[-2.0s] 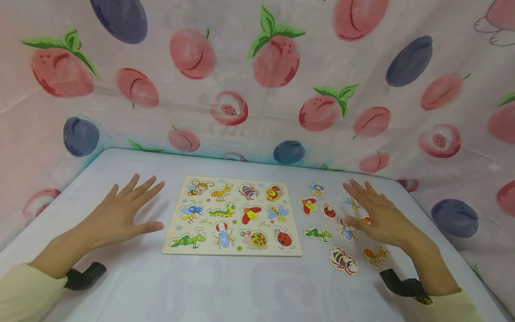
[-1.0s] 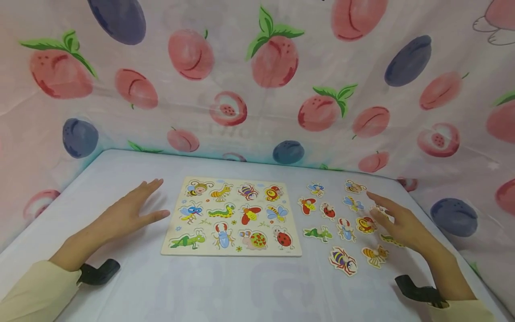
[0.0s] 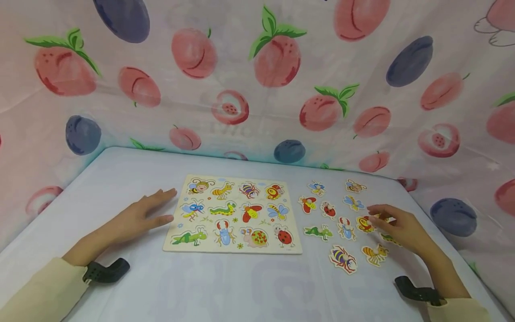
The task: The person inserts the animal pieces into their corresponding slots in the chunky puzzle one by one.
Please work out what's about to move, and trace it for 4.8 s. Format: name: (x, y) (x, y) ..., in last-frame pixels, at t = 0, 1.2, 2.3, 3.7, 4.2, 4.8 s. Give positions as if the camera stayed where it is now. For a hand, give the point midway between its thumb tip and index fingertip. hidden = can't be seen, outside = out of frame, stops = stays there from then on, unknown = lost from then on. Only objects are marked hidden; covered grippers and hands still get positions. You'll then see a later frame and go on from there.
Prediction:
right hand: (369, 214) (370, 198) (359, 184) (355, 184) (355, 185) (352, 178)

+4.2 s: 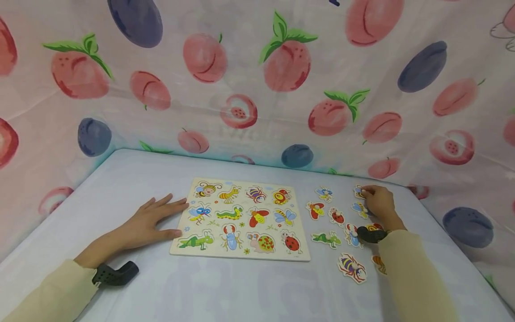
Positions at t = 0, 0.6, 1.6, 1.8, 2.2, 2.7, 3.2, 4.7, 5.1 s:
bee puzzle piece with blue wings: (361, 192) (359, 186) (331, 175) (327, 174) (316, 175) (301, 177) (290, 176) (252, 179) (243, 182)
right hand: (364, 191) (360, 183) (334, 174) (329, 173) (319, 175) (303, 176) (292, 175) (254, 178) (244, 180)

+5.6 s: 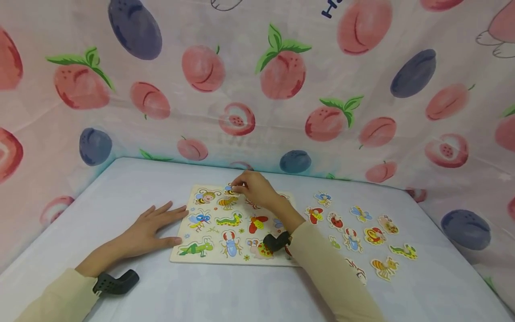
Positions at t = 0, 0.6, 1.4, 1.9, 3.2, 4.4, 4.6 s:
bee puzzle piece with blue wings: (231, 191) (222, 194) (212, 199) (206, 199) (202, 197) stops
right hand: (233, 188) (223, 193) (214, 198) (210, 199) (203, 197) stops

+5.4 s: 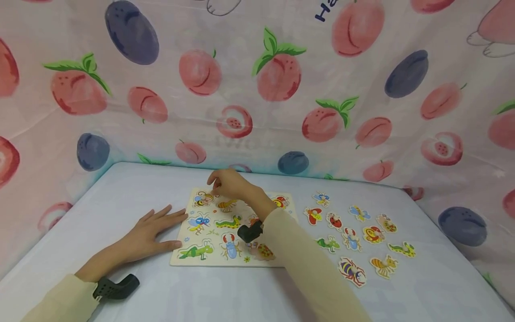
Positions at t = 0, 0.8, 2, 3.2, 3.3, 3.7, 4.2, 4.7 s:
right hand: (211, 189) (225, 189) (285, 196) (344, 223) (349, 227) (366, 240) (371, 256) (377, 259)

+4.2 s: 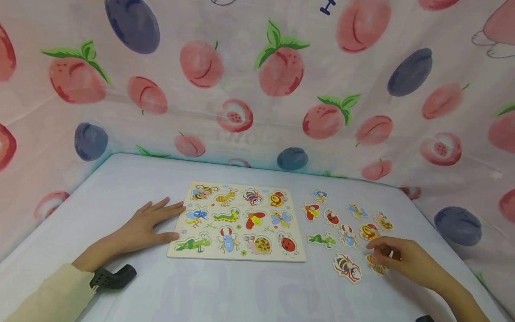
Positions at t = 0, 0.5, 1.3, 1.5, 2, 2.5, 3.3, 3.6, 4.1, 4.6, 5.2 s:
orange striped ant puzzle piece: (377, 263) (377, 263) (377, 264) (377, 264) (377, 263) (369, 252) (344, 234) (337, 227) (319, 218) (302, 209) (282, 199)
right hand: (369, 253) (374, 256) (374, 259) (374, 259) (375, 257) (367, 248) (343, 230) (337, 224) (320, 217) (301, 208) (283, 199)

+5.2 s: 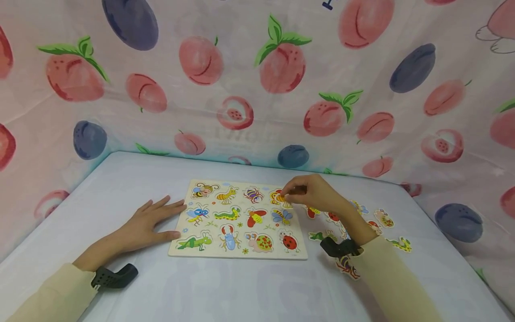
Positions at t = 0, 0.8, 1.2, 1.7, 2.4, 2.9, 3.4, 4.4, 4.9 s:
orange striped ant puzzle piece: (285, 199) (265, 193) (255, 191) (241, 193) (227, 197) stops
right hand: (285, 198) (265, 192) (255, 189) (241, 190) (228, 193) stops

